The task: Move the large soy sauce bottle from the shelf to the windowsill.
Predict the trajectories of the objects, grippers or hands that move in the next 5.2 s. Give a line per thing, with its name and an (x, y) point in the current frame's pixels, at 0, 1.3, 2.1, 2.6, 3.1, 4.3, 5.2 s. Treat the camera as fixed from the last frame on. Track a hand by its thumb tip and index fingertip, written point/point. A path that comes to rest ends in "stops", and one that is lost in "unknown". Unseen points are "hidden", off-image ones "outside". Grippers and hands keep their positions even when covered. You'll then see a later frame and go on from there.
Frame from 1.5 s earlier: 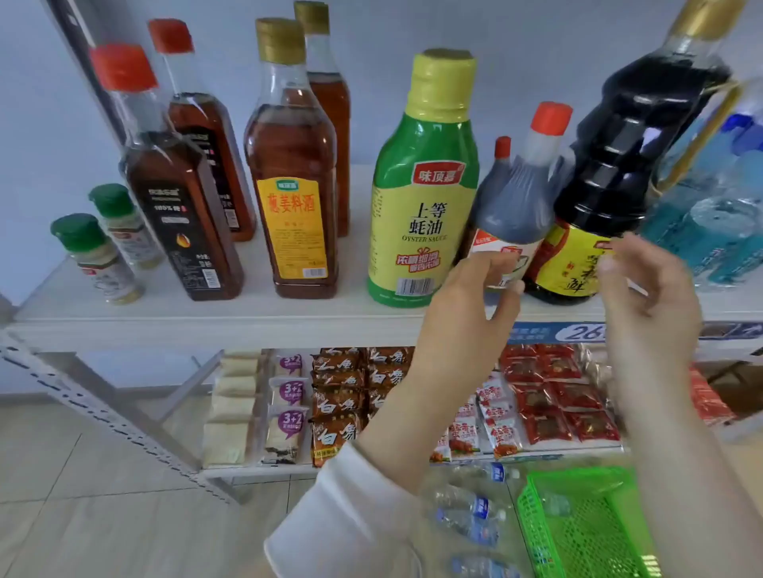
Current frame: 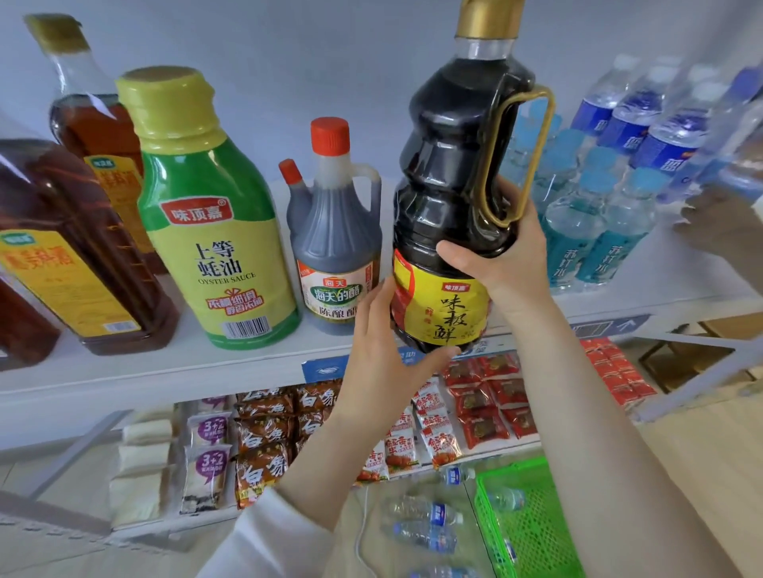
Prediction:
large soy sauce bottle with yellow label: (459, 191) outside hidden hidden hidden hidden hidden
left hand: (454, 348)/(397, 271) outside unknown

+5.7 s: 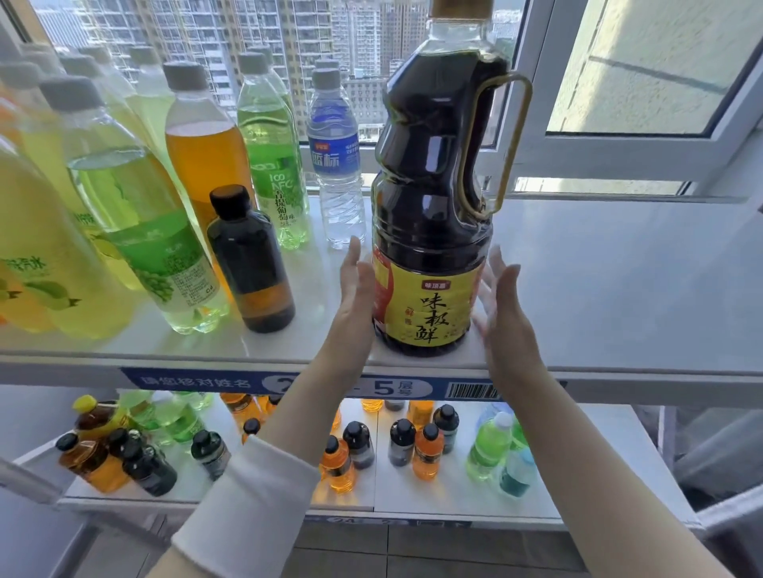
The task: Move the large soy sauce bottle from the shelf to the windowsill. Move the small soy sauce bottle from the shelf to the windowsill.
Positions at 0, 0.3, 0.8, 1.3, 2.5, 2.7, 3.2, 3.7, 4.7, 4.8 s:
left hand: (373, 260)/(359, 231) (388, 262)/(372, 241) (388, 263)/(379, 238) (391, 255)/(379, 237) unknown
right hand: (506, 261)/(483, 236) (488, 266)/(472, 244) (483, 265)/(466, 245) (481, 269)/(467, 250) unknown

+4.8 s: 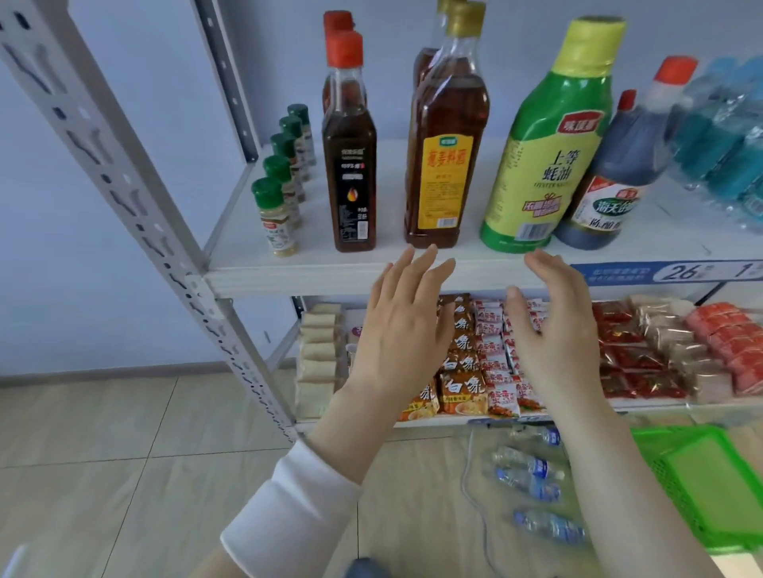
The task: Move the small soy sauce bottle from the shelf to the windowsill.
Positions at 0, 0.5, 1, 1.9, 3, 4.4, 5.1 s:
small dark bottle with red caps: (622, 163) (622, 163) (616, 163) (644, 195) (58, 541) hidden hidden
left hand: (445, 301)/(443, 266) (561, 262)/(559, 226) (590, 249)/(584, 212) (642, 290)/(574, 233) outside/(75, 574) outside unknown
right hand: (511, 287)/(525, 257) (622, 221)/(660, 196) (609, 182)/(636, 137) (652, 196)/(659, 163) outside/(18, 494) unknown

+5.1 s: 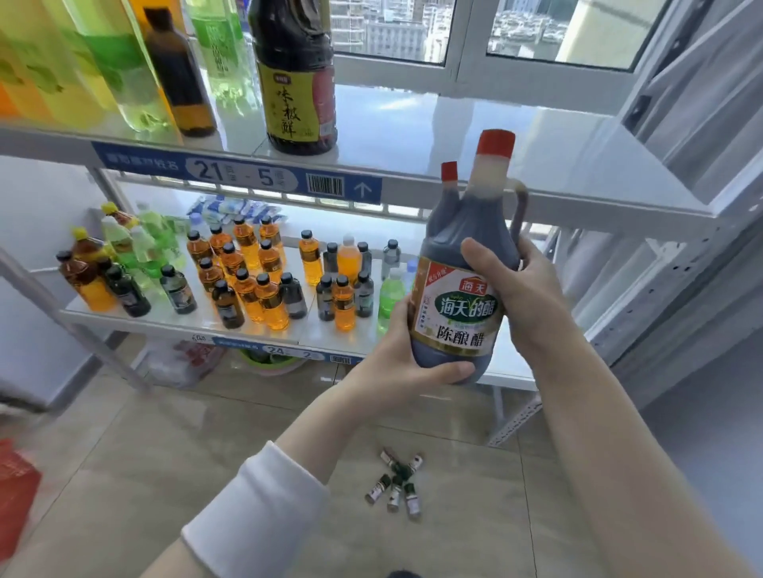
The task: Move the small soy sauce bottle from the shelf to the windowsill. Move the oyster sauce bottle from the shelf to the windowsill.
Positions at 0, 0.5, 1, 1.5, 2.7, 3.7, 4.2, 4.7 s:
small dark bottle with red caps: (467, 265) (428, 125) (401, 91) (394, 99) (381, 94) (370, 108) (370, 108) hidden
left hand: (469, 365)/(431, 294) (424, 193)/(395, 152) (387, 154)/(371, 114) (382, 156)/(366, 117) (347, 145)/(337, 118) (348, 160)/(344, 131) (401, 354)/(409, 327) outside
right hand: (461, 246)/(480, 228) (410, 79)/(434, 70) (367, 53)/(396, 39) (362, 74)/(388, 45) (381, 107)/(386, 94) (394, 139)/(416, 125) (438, 366)/(459, 343) outside

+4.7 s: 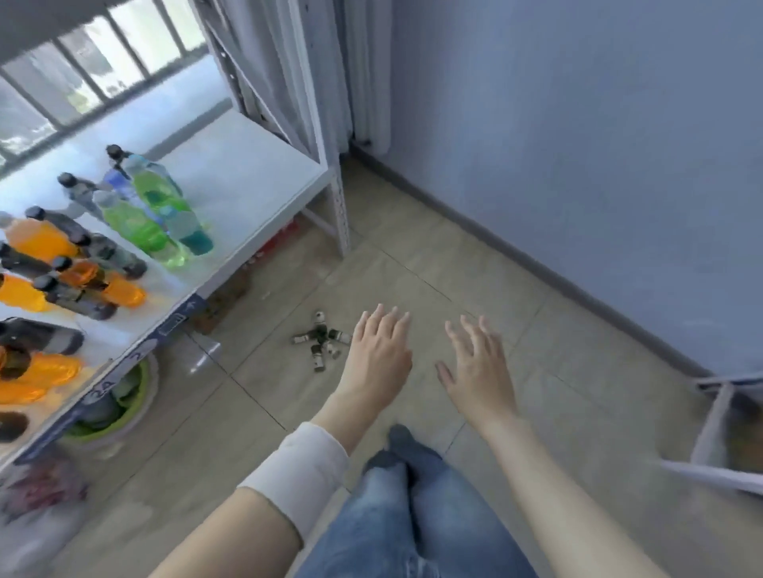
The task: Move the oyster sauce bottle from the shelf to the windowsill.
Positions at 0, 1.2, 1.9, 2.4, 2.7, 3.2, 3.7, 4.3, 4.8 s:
left hand: (408, 349)/(405, 307) outside outside unknown
right hand: (436, 372)/(451, 333) outside outside unknown

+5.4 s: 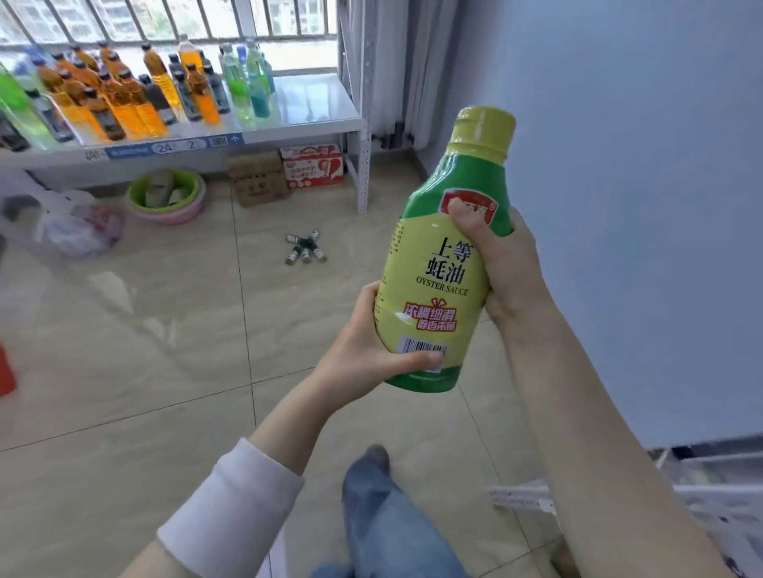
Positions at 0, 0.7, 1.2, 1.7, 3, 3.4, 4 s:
green oyster sauce bottle: (445, 256) (297, 48) outside outside outside outside outside
left hand: (441, 361)/(404, 291) (312, 113)/(286, 96) (294, 32)/(274, 26) outside outside outside outside
right hand: (444, 208)/(454, 202) (281, 5)/(301, 23) outside outside outside outside outside

